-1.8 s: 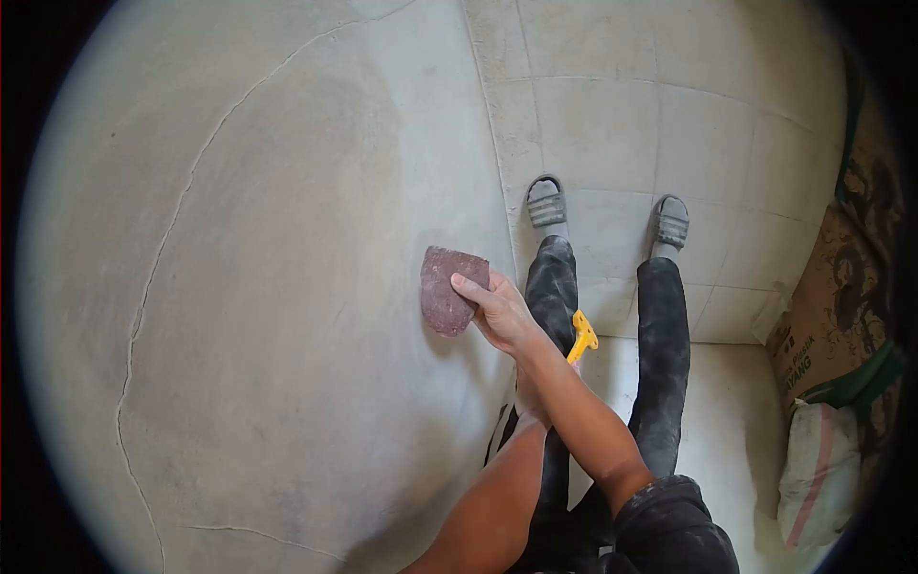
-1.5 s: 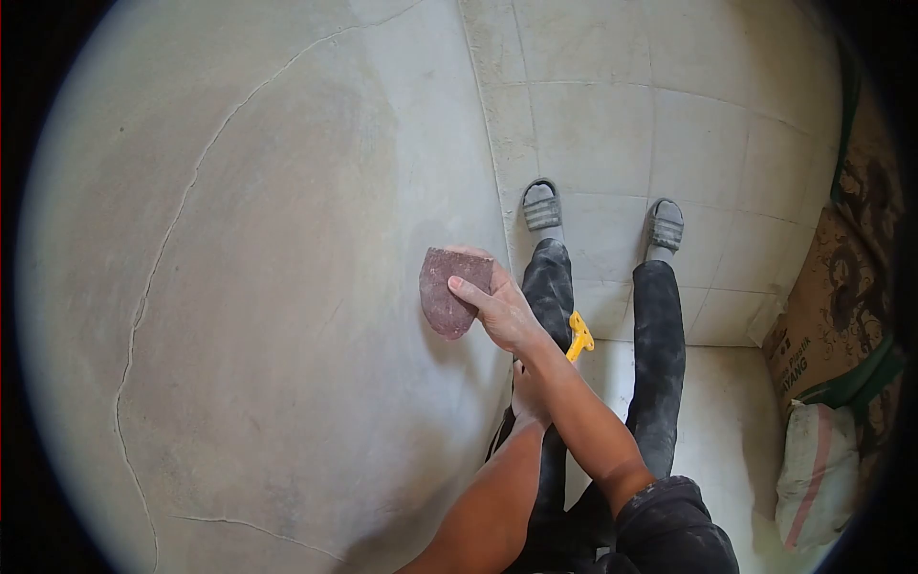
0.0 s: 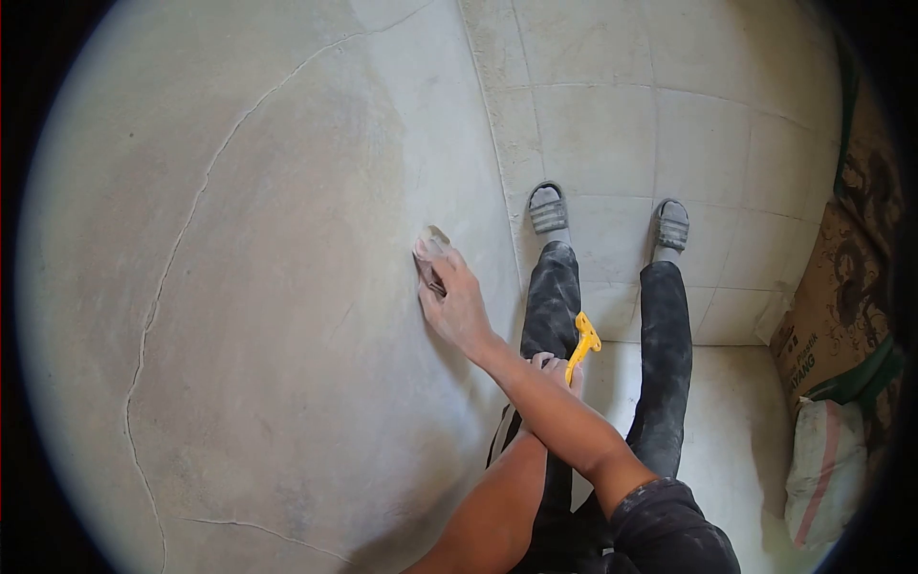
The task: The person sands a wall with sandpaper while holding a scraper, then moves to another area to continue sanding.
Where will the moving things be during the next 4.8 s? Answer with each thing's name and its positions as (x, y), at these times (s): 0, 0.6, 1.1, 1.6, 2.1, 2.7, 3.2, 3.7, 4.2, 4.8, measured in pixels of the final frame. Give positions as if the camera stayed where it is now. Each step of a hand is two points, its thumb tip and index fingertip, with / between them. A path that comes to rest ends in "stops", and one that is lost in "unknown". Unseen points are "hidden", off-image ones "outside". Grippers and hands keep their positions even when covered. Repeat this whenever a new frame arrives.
reddish-brown sandpaper: (432, 258) (437, 261) (433, 263) (421, 278) (412, 284) (434, 270) (430, 260) (426, 252) (418, 248) (464, 222)
right hand: (423, 281)/(424, 245) (422, 285)/(425, 247) (428, 280)/(431, 239) (408, 276)/(414, 257) (409, 298)/(414, 250) (412, 294)/(419, 253) (402, 278)/(418, 248) (412, 275)/(416, 237) (413, 260)/(423, 225) (458, 247)/(453, 226)

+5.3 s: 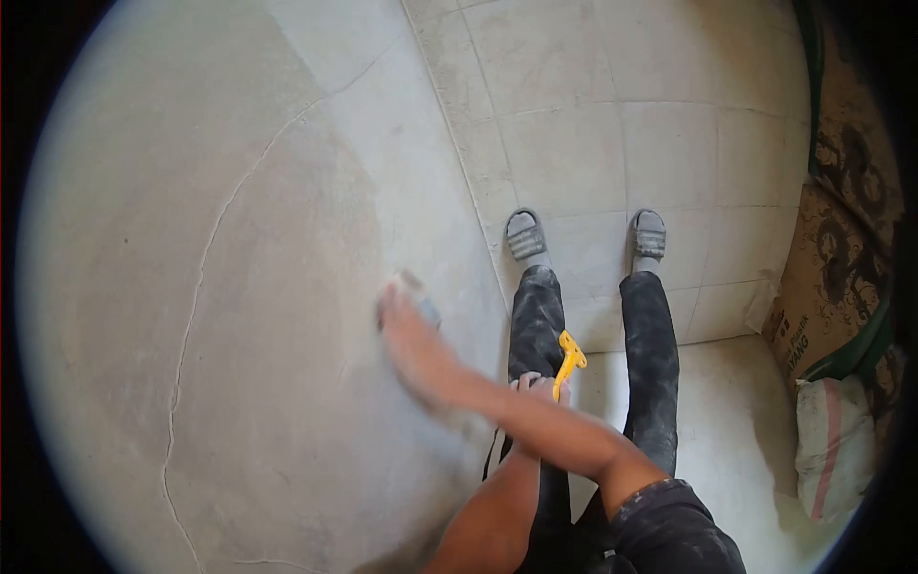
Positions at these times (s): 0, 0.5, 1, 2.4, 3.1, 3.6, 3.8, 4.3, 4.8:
reddish-brown sandpaper: (409, 303) (402, 269) (399, 262) (406, 217) (393, 219) (396, 215) (390, 218) (385, 223) (392, 217)
scraper with yellow handle: (571, 357) (567, 357) (568, 350) (567, 334) (568, 337) (573, 330) stops
left hand: (565, 385)/(553, 390) (563, 385)/(552, 388) (557, 380)/(547, 383) (557, 372)/(546, 375) (565, 388)/(543, 357) (564, 389)/(552, 357) (566, 388)/(547, 352) (568, 373)/(545, 355) (566, 358)/(552, 368)
right hand: (396, 311)/(402, 285) (378, 271)/(392, 261) (383, 259)/(391, 248) (380, 248)/(378, 219) (381, 235)/(379, 200) (377, 223)/(383, 197) (374, 220)/(378, 189) (385, 236)/(376, 191) (391, 236)/(374, 193)

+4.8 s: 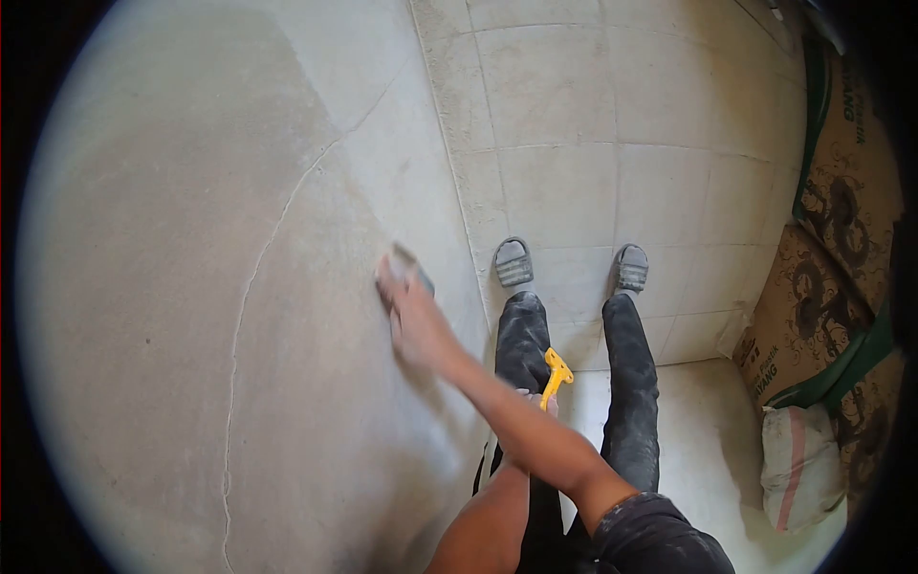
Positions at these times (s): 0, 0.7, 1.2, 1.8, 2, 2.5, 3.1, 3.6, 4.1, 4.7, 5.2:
reddish-brown sandpaper: (404, 274) (421, 302) (420, 288) (416, 281) (418, 255) (412, 321) (413, 276) (414, 280) (415, 285) (415, 257) (416, 277)
right hand: (404, 293)/(387, 249) (412, 313)/(389, 277) (407, 304)/(393, 268) (406, 302)/(391, 259) (402, 295)/(389, 253) (406, 333)/(386, 293) (417, 309)/(388, 268) (419, 321)/(391, 279) (417, 308)/(393, 266) (421, 303)/(393, 256) (423, 317)/(395, 270)

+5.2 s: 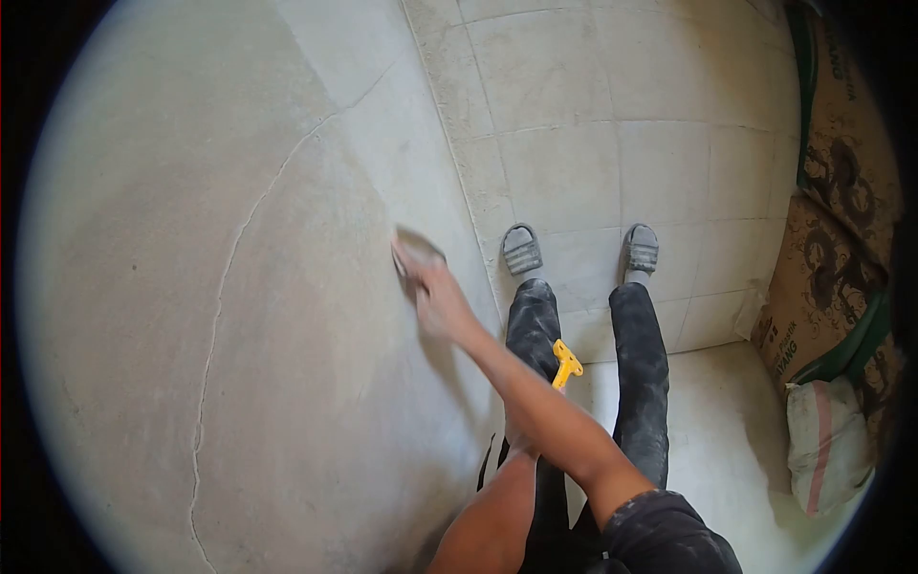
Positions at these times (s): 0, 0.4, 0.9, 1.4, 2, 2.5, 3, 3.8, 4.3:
reddish-brown sandpaper: (417, 253) (418, 239) (420, 263) (419, 262) (418, 253) (421, 307) (417, 239) (421, 305) (420, 259)
right hand: (427, 295)/(395, 246) (427, 287)/(396, 243) (426, 289)/(393, 250) (426, 292)/(394, 248) (424, 287)/(396, 246) (425, 322)/(391, 281) (424, 281)/(394, 237) (421, 319)/(394, 276) (424, 296)/(401, 249)

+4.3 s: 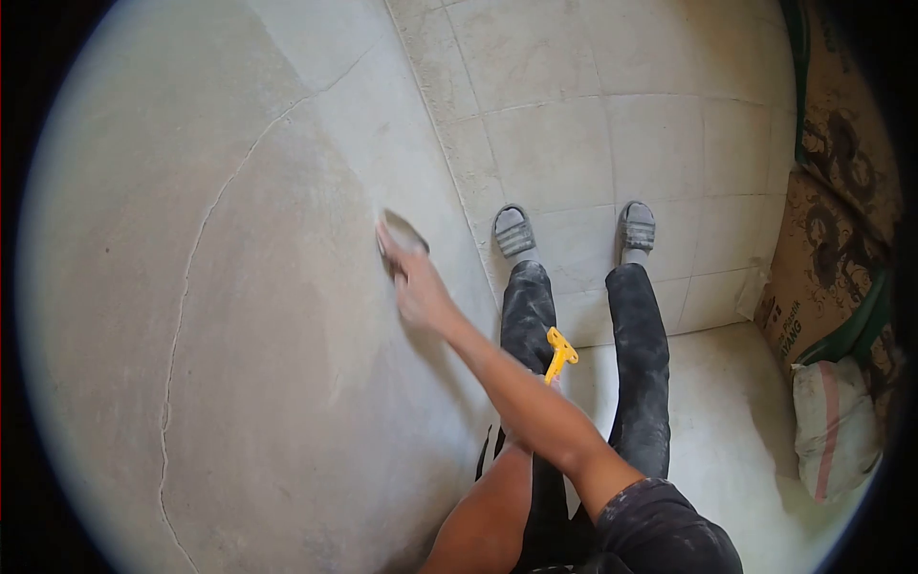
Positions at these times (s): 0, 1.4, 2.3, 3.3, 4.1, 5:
reddish-brown sandpaper: (402, 238) (405, 269) (403, 269) (398, 214) (408, 306) (481, 298)
right hand: (407, 277)/(381, 229) (408, 285)/(377, 241) (408, 283)/(377, 233) (404, 268)/(375, 216) (415, 329)/(390, 285) (495, 296)/(475, 303)

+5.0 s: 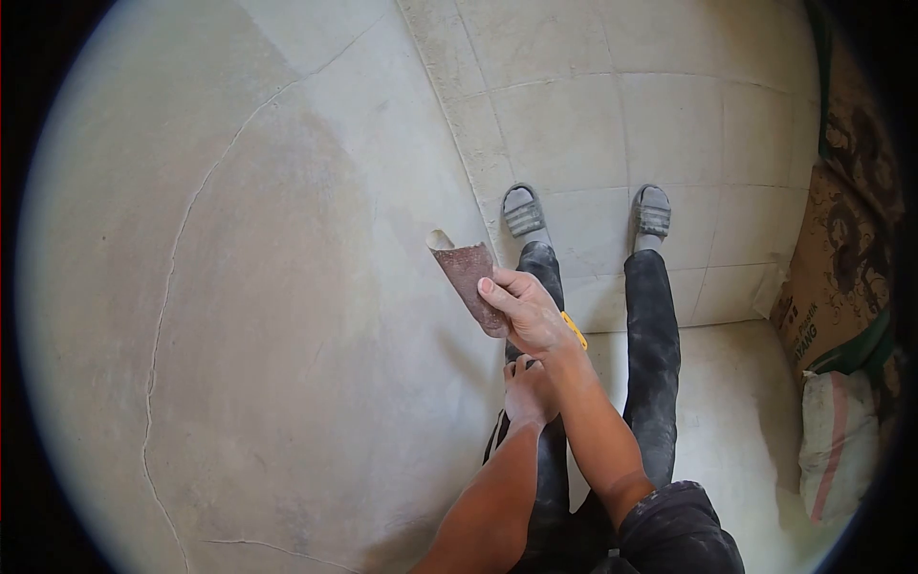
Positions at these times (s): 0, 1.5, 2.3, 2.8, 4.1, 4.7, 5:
reddish-brown sandpaper: (469, 281) (478, 290) (463, 294) (452, 284) (376, 244) (370, 231) (372, 210)
scraper with yellow handle: (574, 333) (575, 335) (573, 333) (571, 339) (560, 328) stops
left hand: (555, 384)/(547, 371) (557, 384)/(551, 371) (552, 386)/(546, 372) (552, 384)/(545, 374) (552, 359)/(540, 367) stops
right hand: (483, 280)/(463, 286) (489, 266)/(470, 271) (471, 280)/(458, 268) (458, 270)/(443, 265) (381, 254)/(371, 206) (384, 254)/(385, 180) (384, 255)/(386, 189)

